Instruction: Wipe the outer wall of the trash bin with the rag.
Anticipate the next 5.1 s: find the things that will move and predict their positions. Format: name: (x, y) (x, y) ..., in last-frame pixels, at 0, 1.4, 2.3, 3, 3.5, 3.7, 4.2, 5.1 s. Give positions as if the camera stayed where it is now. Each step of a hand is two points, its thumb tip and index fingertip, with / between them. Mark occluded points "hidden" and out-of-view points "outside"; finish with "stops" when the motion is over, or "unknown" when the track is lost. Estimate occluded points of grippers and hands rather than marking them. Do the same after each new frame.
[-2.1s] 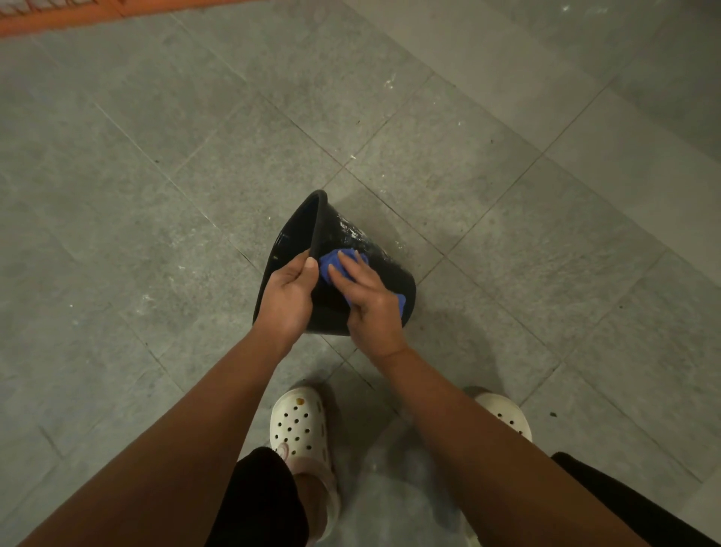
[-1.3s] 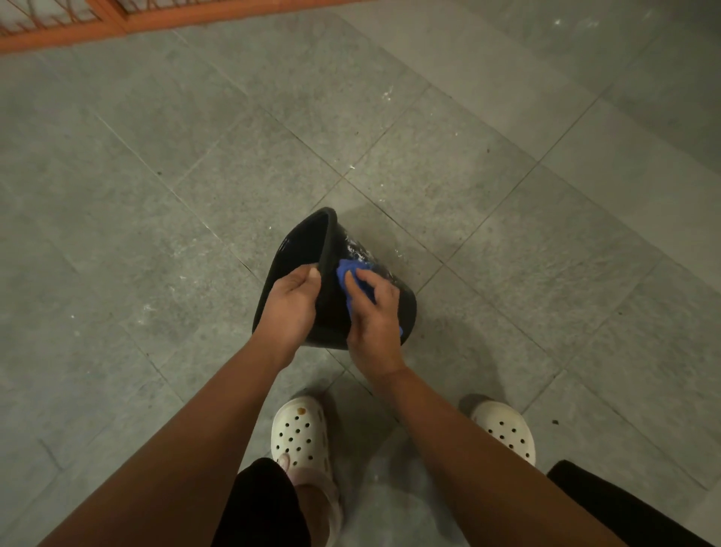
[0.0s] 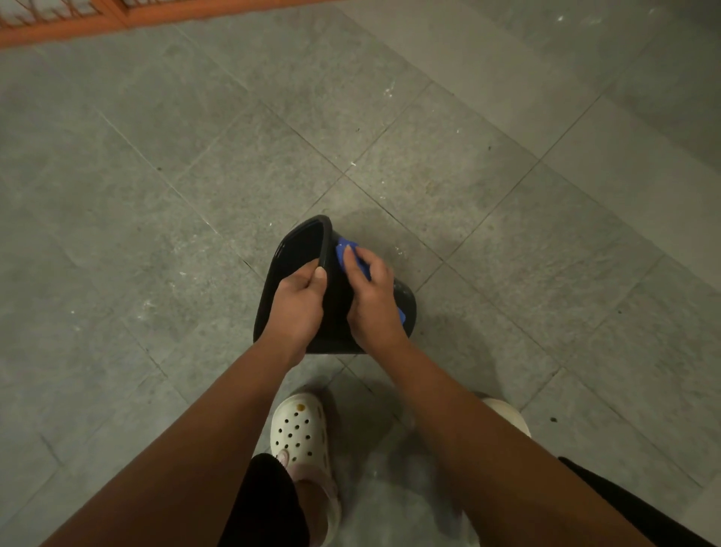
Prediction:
blue rag: (354, 259) (358, 270) (359, 268) (365, 278) (374, 276) (365, 267) (370, 263) (357, 249)
left hand: (322, 268)/(344, 256) (321, 268)/(343, 260) (318, 270)/(338, 260) (316, 266)/(334, 257) (313, 269)/(330, 261) (315, 271)/(333, 266) (320, 275)/(335, 267) (323, 278)/(332, 253)
right hand: (359, 291)/(352, 248) (358, 298)/(350, 263) (359, 300)/(353, 255) (362, 307)/(367, 282) (362, 306)/(365, 279) (359, 292)/(358, 262) (370, 291)/(369, 252) (361, 280)/(351, 240)

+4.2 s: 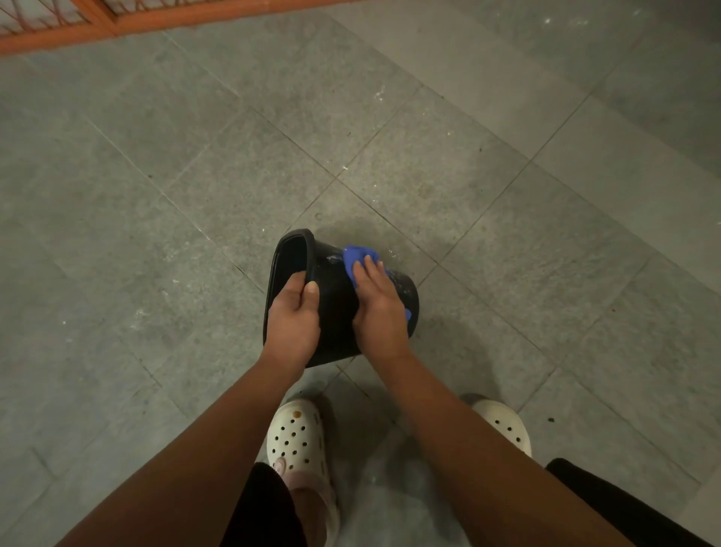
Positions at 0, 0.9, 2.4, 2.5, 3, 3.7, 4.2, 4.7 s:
blue rag: (363, 267) (348, 255) (369, 284) (369, 286) (377, 290) (372, 287) (369, 287) (363, 281)
left hand: (311, 281)/(327, 273) (315, 284)/(323, 259) (304, 272)/(317, 279) (305, 268)/(319, 278) (315, 269)/(330, 272) (296, 267)/(317, 271) stops
right hand: (363, 296)/(361, 257) (353, 286)/(342, 245) (364, 319)/(363, 280) (363, 318)/(362, 280) (364, 323)/(374, 286) (361, 323)/(366, 280) (356, 320)/(363, 279) (352, 316)/(352, 273)

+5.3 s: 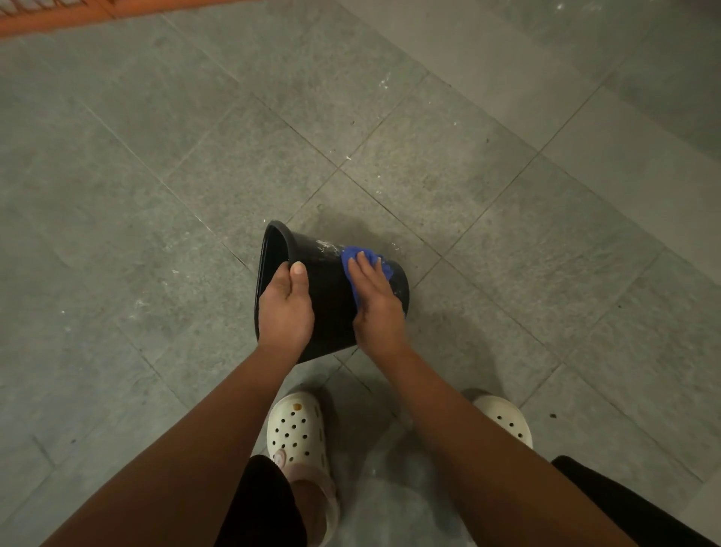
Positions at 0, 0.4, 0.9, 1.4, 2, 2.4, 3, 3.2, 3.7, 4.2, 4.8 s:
blue rag: (364, 270) (369, 272) (372, 272) (387, 277) (395, 281) (393, 281) (399, 287) (392, 284) (391, 287) (399, 300) (388, 304)
left hand: (297, 261)/(314, 267) (303, 261)/(318, 271) (295, 259)/(311, 268) (297, 257)/(312, 265) (296, 261)/(310, 261) (287, 262)/(295, 255) (293, 263)/(312, 268) (297, 264)/(313, 269) (295, 263)/(311, 266) (280, 245)/(302, 264) (278, 248)/(296, 265)
right hand: (364, 302)/(358, 254) (356, 303)/(362, 258) (363, 308)/(366, 259) (371, 312)/(380, 263) (386, 304)/(391, 257) (388, 306)/(387, 259) (383, 311)/(392, 266) (377, 311)/(386, 264) (375, 314)/(393, 267) (402, 311)/(413, 279) (390, 310)/(396, 281)

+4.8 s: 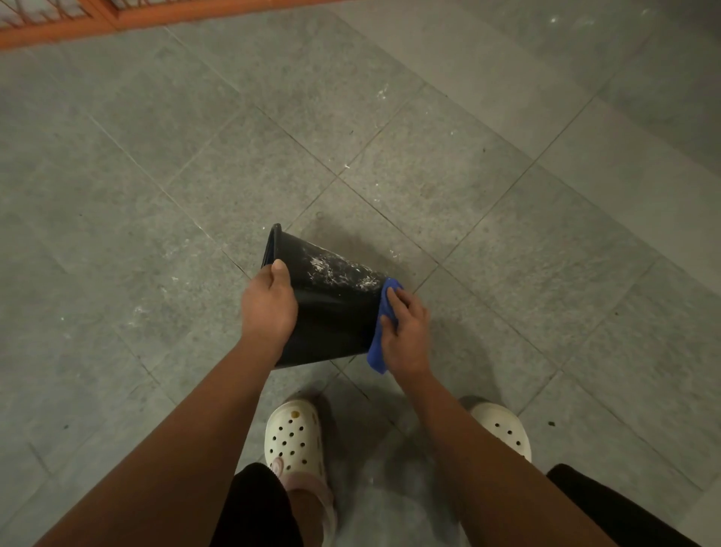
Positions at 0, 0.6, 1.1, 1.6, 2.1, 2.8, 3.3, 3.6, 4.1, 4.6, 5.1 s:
black plastic trash bin: (324, 300) (319, 296) (316, 295) (316, 292) (318, 301) (322, 288) (322, 292) (319, 289) (318, 288) (318, 286) (320, 280)
blue rag: (385, 311) (384, 295) (378, 292) (385, 301) (385, 312) (376, 283) (383, 287) (381, 295) (377, 291) (372, 283) (385, 294)
left hand: (276, 257)/(294, 273) (284, 269)/(294, 292) (287, 273)/(297, 291) (292, 273)/(300, 277) (295, 279)/(303, 287) (299, 278)/(308, 295) (305, 272)/(321, 286) (299, 265)/(310, 269) (288, 265)/(280, 244) (283, 267)/(280, 244) (300, 269)/(292, 241)
right hand: (387, 317)/(394, 288) (381, 325)/(379, 283) (380, 316)/(376, 274) (388, 317)/(388, 276) (388, 328)/(392, 287) (383, 304)/(378, 273) (378, 317)/(381, 278) (372, 326)/(377, 286) (371, 321)/(369, 282) (370, 311)/(365, 269) (388, 308)/(388, 273)

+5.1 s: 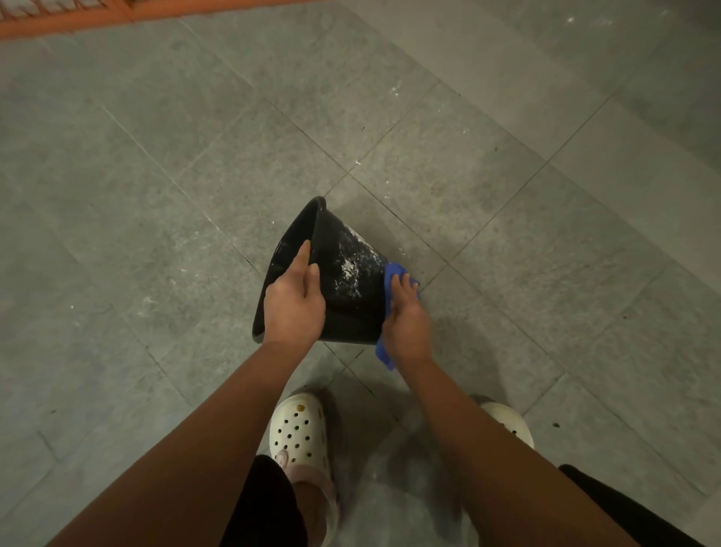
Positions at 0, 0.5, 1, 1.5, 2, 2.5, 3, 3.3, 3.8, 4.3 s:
blue rag: (394, 292) (386, 290) (372, 295) (374, 284) (368, 293) (363, 280) (350, 274) (363, 296) (357, 288) (358, 284)
left hand: (311, 265)/(304, 237) (310, 265)/(304, 237) (311, 263)/(303, 235) (314, 266)/(308, 238) (315, 260)/(314, 235) (326, 260)/(327, 236) (320, 257)/(321, 239) (319, 256)/(321, 238) (327, 260)/(331, 240) (325, 262)/(329, 240)
right hand: (396, 307)/(397, 271) (381, 306)/(382, 284) (375, 303)/(371, 283) (378, 298)/(373, 271) (368, 310)/(360, 292) (361, 299)/(359, 284) (349, 289)/(344, 278) (361, 310)/(360, 301) (344, 304)/(345, 288) (350, 298)/(349, 280)

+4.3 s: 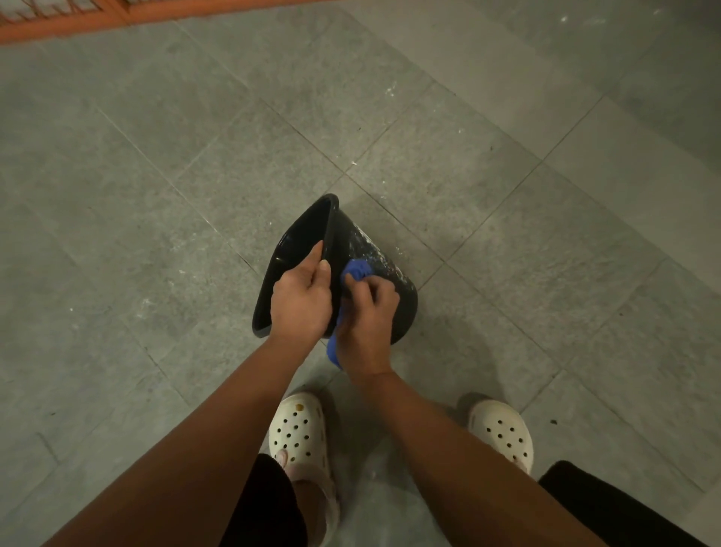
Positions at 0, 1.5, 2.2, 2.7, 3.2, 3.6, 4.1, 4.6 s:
blue rag: (355, 282) (372, 272) (352, 252) (355, 256) (368, 277) (363, 272) stops
left hand: (321, 260)/(325, 239) (329, 269)/(339, 242) (325, 270)/(334, 239) (321, 270)/(333, 238) (312, 267)/(317, 243) (318, 269)/(327, 243) (316, 269)/(326, 245) (304, 267)/(310, 246)
right hand: (347, 296)/(346, 278) (359, 270)/(369, 270) (340, 269)/(335, 254) (334, 275)/(338, 258) (363, 292)/(367, 264) (345, 276)/(351, 262) (333, 286)/(344, 280) (354, 289)/(357, 259)

